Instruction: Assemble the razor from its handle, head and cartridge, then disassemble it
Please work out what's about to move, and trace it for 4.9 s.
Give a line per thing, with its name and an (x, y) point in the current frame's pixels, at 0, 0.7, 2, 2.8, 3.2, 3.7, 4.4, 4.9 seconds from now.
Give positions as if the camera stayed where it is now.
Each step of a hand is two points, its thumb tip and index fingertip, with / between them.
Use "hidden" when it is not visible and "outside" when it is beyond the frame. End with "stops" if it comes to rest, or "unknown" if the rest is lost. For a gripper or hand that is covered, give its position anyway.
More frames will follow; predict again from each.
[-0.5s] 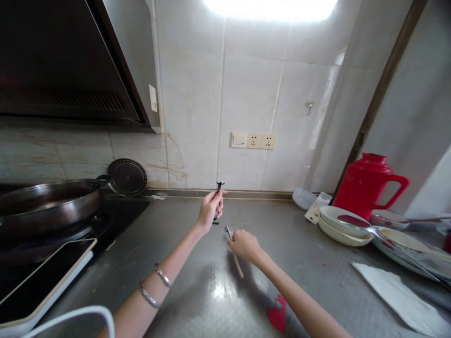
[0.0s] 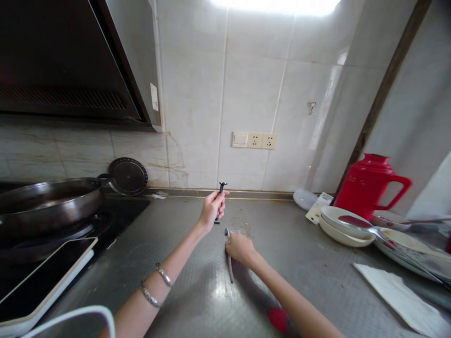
black and silver razor handle: (220, 198) (222, 202) (221, 203) (221, 205) (232, 213) stops
green and black razor cartridge: (238, 236) (238, 236) (238, 233) (235, 209) (241, 194) (238, 197) stops
left hand: (226, 194)/(229, 193) (228, 199)/(232, 199) (226, 199)/(230, 199) (223, 197)/(227, 196) (241, 212)/(235, 209) stops
right hand: (229, 242)/(230, 244) (240, 234)/(236, 235) (243, 232)/(239, 236) (240, 213)/(233, 212) (246, 196)/(240, 194) (243, 197)/(236, 197) stops

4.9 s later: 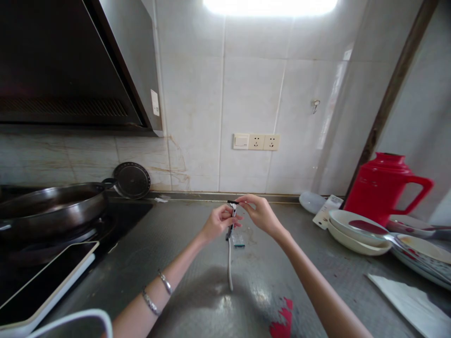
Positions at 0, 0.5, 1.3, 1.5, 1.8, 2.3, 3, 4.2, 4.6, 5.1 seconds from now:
black and silver razor handle: (231, 220) (231, 220) (227, 211) (224, 213) (225, 213) (222, 242) (223, 251) stops
green and black razor cartridge: (216, 227) (216, 227) (216, 227) (216, 227) (216, 227) (216, 227) (216, 227) (217, 225) (232, 219) (237, 225)
green and black razor cartridge: (233, 202) (234, 203) (233, 196) (227, 194) (227, 192) (217, 228) (220, 234) stops
left hand: (239, 219)/(234, 216) (240, 219)/(234, 217) (232, 208)/(233, 205) (226, 203)/(226, 198) (225, 203)/(224, 196) (205, 202)/(204, 197) (209, 209)/(210, 207) (214, 227)/(216, 228) (226, 221)/(230, 222) (228, 219)/(230, 215)
right hand: (241, 203)/(235, 204) (242, 203)/(236, 204) (244, 199)/(238, 196) (239, 206)/(236, 211) (225, 218)/(225, 225) (223, 243)/(228, 250) (223, 250)/(226, 255) (245, 214)/(246, 220) (239, 223)/(236, 220) (244, 228)/(243, 228)

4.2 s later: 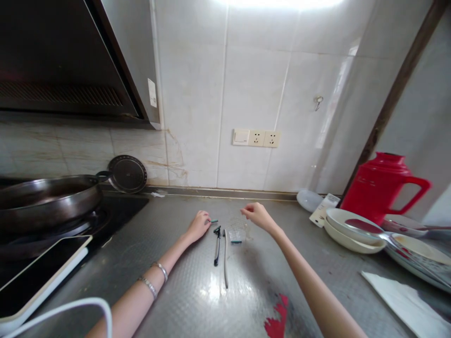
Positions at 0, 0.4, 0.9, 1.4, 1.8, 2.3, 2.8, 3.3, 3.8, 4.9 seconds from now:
black and silver razor handle: (218, 247) (218, 247) (218, 247) (218, 247) (218, 247) (218, 247) (218, 246) (216, 243) (224, 235) (290, 248)
green and black razor cartridge: (214, 222) (229, 216) (234, 222) (236, 237) stops
green and black razor cartridge: (217, 229) (217, 229) (217, 229) (217, 229) (217, 229) (217, 229) (217, 230) (215, 227) (224, 219) (285, 231)
left hand: (210, 223)/(213, 224) (224, 218)/(227, 218) (226, 215)/(228, 211) (224, 214)/(225, 214) (223, 215)/(225, 215) (220, 225)/(220, 227) (221, 248)/(214, 251) (218, 246)/(215, 249) (224, 242)/(220, 246) (230, 255)/(221, 256)
right hand: (243, 211)/(243, 217) (237, 220)/(234, 216) (241, 225)/(240, 225) (243, 238)/(241, 237) (243, 239)/(241, 238) (244, 230)/(243, 230) (240, 227)/(240, 229) (235, 224)/(238, 228) (223, 229)/(226, 237) (289, 242)/(291, 249)

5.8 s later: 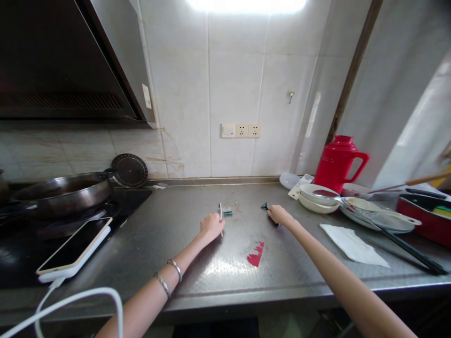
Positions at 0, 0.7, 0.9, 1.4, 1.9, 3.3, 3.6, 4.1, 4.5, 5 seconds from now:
white toothbrush: (221, 220) (241, 216) (245, 215) (283, 213) (283, 219) hidden (284, 219) stops
green and black razor cartridge: (228, 212) (228, 212) (228, 212) (228, 212) (228, 212) (244, 214) (274, 205) (291, 212) stops
clear plastic cartridge case: (228, 212) (228, 212) (228, 212) (228, 212) (228, 211) (244, 212) (274, 205) (291, 211) stops
left hand: (221, 221)/(219, 224) (241, 218)/(240, 218) (246, 217)/(242, 218) (230, 215)/(229, 209) (228, 215)/(229, 207) (245, 222)/(245, 206) (230, 213)/(231, 205) (209, 205)/(210, 205) (204, 204)/(204, 204) (197, 202)/(198, 208)
right hand: (269, 211)/(271, 215) (240, 208)/(241, 212) (243, 208)/(243, 212) (278, 209)/(279, 212) (279, 213)/(279, 215) (252, 221)/(247, 211) (281, 213)/(276, 203) (299, 217)/(292, 209) (298, 219)/(289, 208) (255, 198)/(259, 204)

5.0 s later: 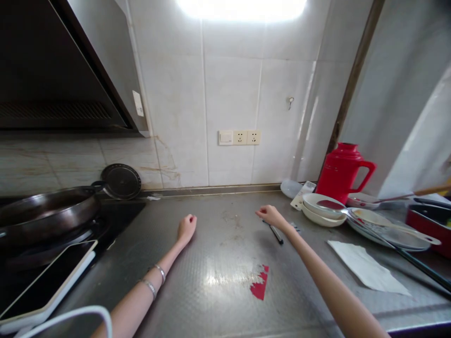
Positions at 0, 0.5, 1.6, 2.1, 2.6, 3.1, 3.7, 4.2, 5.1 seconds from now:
black and silver razor handle: (276, 234) (276, 234) (276, 234) (276, 234) (276, 234) (273, 229) (259, 223) (209, 229) (206, 235)
white toothbrush: (289, 236) (289, 236) (289, 236) (289, 236) (289, 236) (289, 236) (289, 234) (288, 234) (239, 235)
green and black razor cartridge: (266, 218) (266, 218) (266, 218) (266, 218) (266, 218) (266, 217) (256, 212) (208, 217) (206, 222)
left hand: (194, 217)/(195, 224) (198, 225)/(196, 228) (197, 225)/(197, 229) (214, 222)/(212, 227) (276, 230)/(270, 231) (282, 233)/(275, 229) (263, 228)/(258, 227) (210, 232)/(207, 236) (208, 231)/(204, 240)
right hand: (257, 212)/(261, 219) (228, 225)/(231, 230) (228, 224)/(230, 230) (274, 215)/(276, 222) (295, 233)/(298, 238) (297, 237)/(299, 243) (294, 234)/(295, 238) (286, 233)/(289, 235) (239, 234)/(241, 237)

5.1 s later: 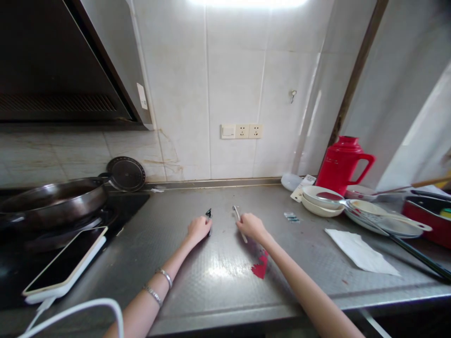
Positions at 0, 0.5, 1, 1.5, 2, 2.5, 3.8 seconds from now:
white toothbrush: (240, 223) (222, 226) stops
green and black razor cartridge: (292, 218) (292, 218) (292, 218) (292, 218) (289, 213) (237, 214) (230, 219)
clear plastic cartridge case: (291, 217) (291, 217) (291, 217) (291, 217) (290, 213) (238, 214) (230, 219)
left hand: (211, 220)/(207, 228) (212, 224)/(208, 228) (213, 222)/(208, 228) (212, 215)/(209, 223) (204, 212)/(202, 220) (202, 215)/(202, 221) (195, 216)/(192, 210)
right hand: (241, 222)/(243, 225) (221, 224)/(223, 223) (244, 217)/(242, 217) (303, 221)/(289, 207) (294, 218)/(287, 205) (243, 220)/(236, 205) (248, 212)/(246, 208)

